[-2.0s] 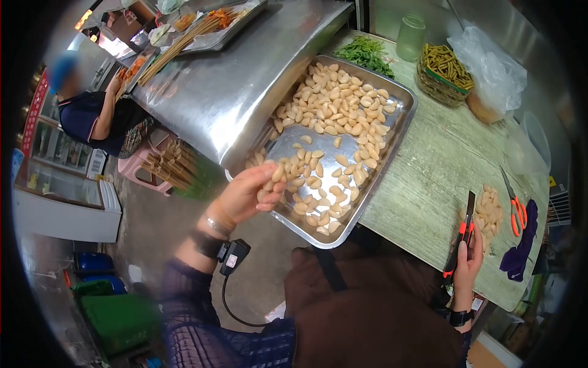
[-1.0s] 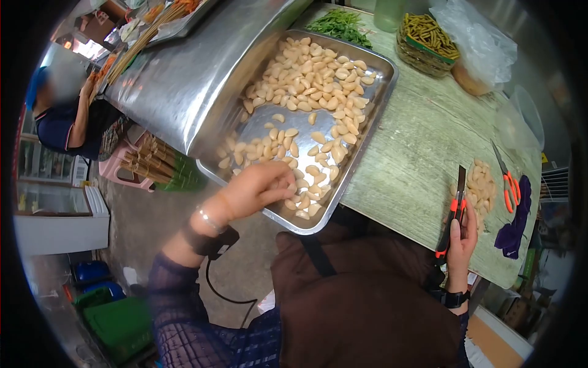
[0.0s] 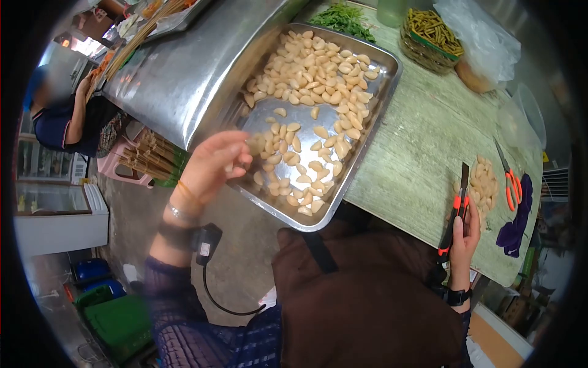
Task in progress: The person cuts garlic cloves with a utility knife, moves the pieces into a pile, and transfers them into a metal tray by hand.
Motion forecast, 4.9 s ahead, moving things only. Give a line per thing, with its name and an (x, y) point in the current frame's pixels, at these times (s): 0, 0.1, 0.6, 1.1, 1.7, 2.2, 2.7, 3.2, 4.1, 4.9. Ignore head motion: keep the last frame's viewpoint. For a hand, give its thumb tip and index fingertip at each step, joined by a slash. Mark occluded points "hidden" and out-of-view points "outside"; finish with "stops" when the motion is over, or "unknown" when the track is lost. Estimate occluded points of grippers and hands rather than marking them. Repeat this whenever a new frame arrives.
handful of peeled garlic cloves: (241, 158) (241, 155) (272, 163) (303, 172) (289, 155) (277, 141) hidden hidden (292, 175) (303, 159)
left hand: (237, 140)/(248, 133) (234, 145)/(244, 139) (267, 176)/(283, 167) (302, 179)/(305, 168) (279, 169)/(291, 157) (281, 140)/(284, 139) (285, 169)/(283, 170) (238, 148)/(234, 141) (291, 183)/(294, 168) (300, 165)/(303, 155)

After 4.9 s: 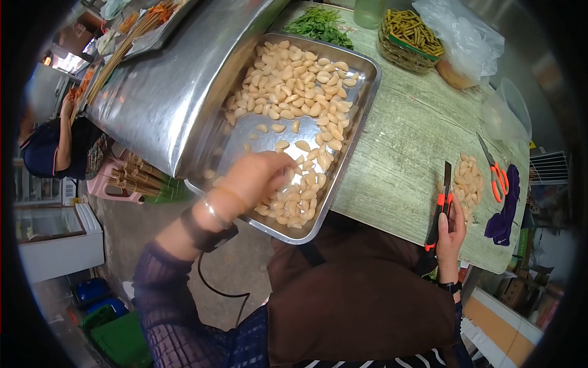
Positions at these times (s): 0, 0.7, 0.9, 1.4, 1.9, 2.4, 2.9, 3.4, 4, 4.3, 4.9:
handful of peeled garlic cloves: (288, 175) hidden hidden hidden (304, 166) (308, 172) (309, 135) (319, 140) (302, 138) (306, 132) (312, 121)
left hand: (285, 181)/(287, 170) (268, 187)/(273, 178) (280, 196)/(286, 185) (291, 185)/(299, 176) (299, 176)/(313, 164) (311, 178)/(310, 177) (312, 146)/(308, 134) (319, 147)/(317, 138) (312, 131)/(318, 132) (308, 164)/(311, 159) (312, 172)/(315, 169)

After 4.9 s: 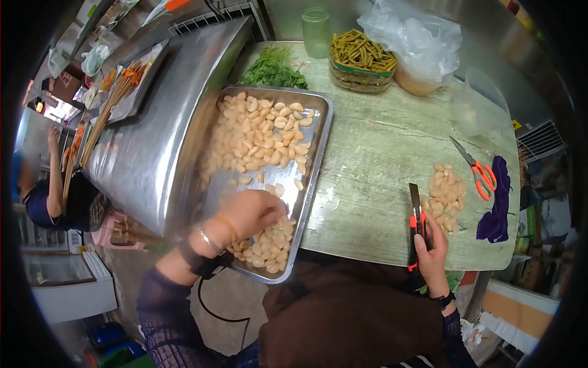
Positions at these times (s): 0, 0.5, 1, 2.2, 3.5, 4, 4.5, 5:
orange and black utility knife: (416, 226) (417, 226) (417, 226) (416, 226) (422, 249) (421, 245) (430, 266) (431, 259)
handful of peeled garlic cloves: (272, 170) (277, 160) (224, 175) (294, 215) hidden hidden hidden hidden
peeled garlic clove: hidden hidden hidden (309, 214) (405, 238) (405, 238) (411, 236) (420, 223)
left hand: (279, 218)/(282, 214) (276, 163)/(277, 151) (217, 155)/(222, 161) (300, 217)/(305, 210) (397, 244)/(407, 240) (395, 244)/(407, 241) (400, 242)/(411, 239) (399, 238)/(402, 227)
right hand: (415, 237)/(424, 212) (416, 237)/(424, 212) (415, 237)/(423, 212) (413, 235)/(423, 212) (431, 269)/(426, 251) (432, 265)/(425, 247) (433, 278)/(435, 258) (430, 273)/(436, 250)

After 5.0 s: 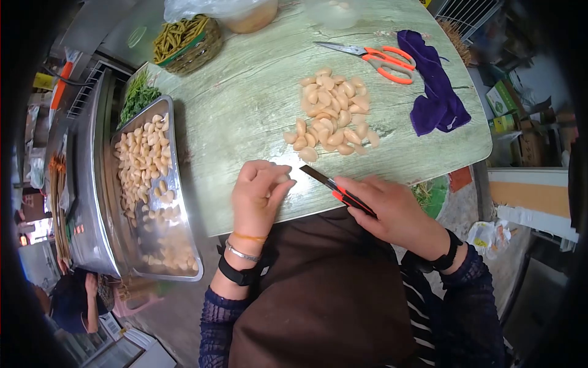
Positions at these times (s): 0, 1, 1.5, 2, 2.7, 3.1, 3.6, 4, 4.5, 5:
orange and black utility knife: (340, 192) (312, 197) (304, 200) (291, 191) (348, 180) (331, 195) (333, 191) (335, 192) (339, 189) (329, 205)
peeled garlic clove: hidden (277, 187) (274, 189) (275, 189) (305, 157) stops
peeled garlic clove: hidden hidden hidden hidden hidden (269, 191) (292, 196) (310, 200) (298, 189) (290, 188)
left hand: (292, 183)/(284, 170) (277, 195)/(277, 190) (274, 197)/(271, 193) (274, 194)/(271, 190) (294, 165)/(293, 155) (282, 189)/(279, 183) (290, 190)/(292, 183) (288, 195)/(287, 187) (297, 199)/(299, 189) (282, 199)/(290, 189)
right hand: (352, 209)/(337, 178) (328, 212)/(308, 184) (323, 217)/(303, 194) (321, 211)/(297, 191) (356, 199)/(345, 168) (344, 212)/(329, 181) (343, 208)/(330, 178) (347, 209)/(332, 180) (349, 207)/(337, 177) (341, 220)/(325, 194)

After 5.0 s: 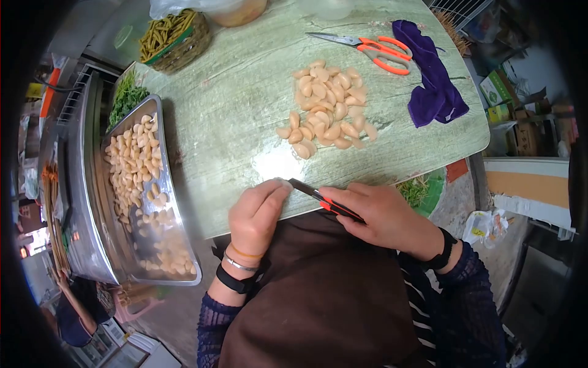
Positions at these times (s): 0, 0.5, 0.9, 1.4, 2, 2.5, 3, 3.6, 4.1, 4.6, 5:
orange and black utility knife: (328, 201) (316, 196) (304, 188) (347, 190) (334, 192) (337, 188) (332, 199) (320, 195) (303, 188) (352, 183) (335, 195)
peeled garlic clove: (287, 186) (285, 188) (285, 187) (295, 171) (310, 160) (310, 160) (310, 160) (310, 160) (310, 160) hidden hidden
peeled garlic clove: hidden hidden hidden hidden (286, 179) (293, 171) (291, 185) (288, 187) (289, 187) (297, 156) (293, 159)
left hand: (279, 197)/(287, 186) (278, 200)/(285, 190) (278, 199)/(285, 190) (289, 181)/(293, 174) (273, 185)/(267, 177) (291, 179)/(293, 168) (282, 196)/(289, 187) (280, 201)/(285, 191) (280, 202)/(286, 191) (291, 169)/(290, 160) (272, 184)/(263, 170)
right hand: (341, 217)/(323, 190) (339, 213)/(317, 192) (331, 209)/(309, 190) (356, 206)/(341, 177) (347, 213)/(331, 180) (349, 207)/(333, 176) (343, 217)/(326, 188) (343, 208)/(318, 192) (333, 204)/(302, 189) (361, 202)/(346, 173) (348, 210)/(330, 182)

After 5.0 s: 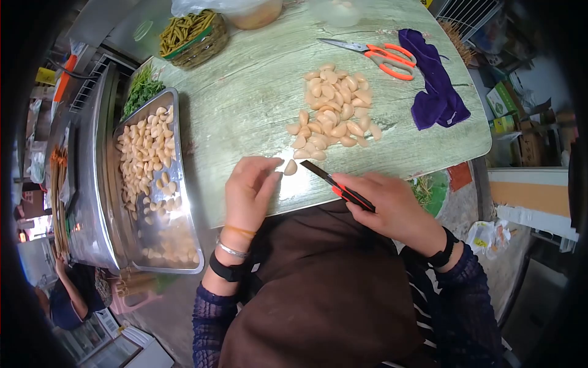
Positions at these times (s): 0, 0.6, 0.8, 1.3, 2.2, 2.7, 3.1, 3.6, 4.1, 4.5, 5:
orange and black utility knife: (339, 188) (333, 184) (328, 186) (313, 180) (357, 175) (337, 184) (330, 188) (328, 191) (336, 191) (329, 185) (313, 175)
peeled garlic clove: (290, 167) (292, 176) (291, 175) (289, 177) (307, 152) stops
peeled garlic clove: hidden hidden hidden hidden hidden (261, 175) (274, 167) (294, 170) stops
left hand: (280, 177)/(272, 163) (286, 184)/(285, 172) (285, 183)/(287, 176) (281, 185)/(285, 180) (305, 155)/(298, 144) (273, 182)/(254, 154) (272, 178)/(269, 166) (291, 178)/(290, 166) (289, 181)/(297, 169) (289, 178)/(293, 173) (289, 179)/(293, 174)
right hand: (352, 204)/(335, 175) (347, 203)/(329, 172) (342, 201)/(322, 173) (339, 199)/(316, 180) (366, 193)/(354, 164) (349, 201)/(333, 173) (343, 204)/(326, 175) (340, 206)/(321, 180) (350, 206)/(331, 178) (344, 199)/(322, 172) (338, 197)/(316, 175)

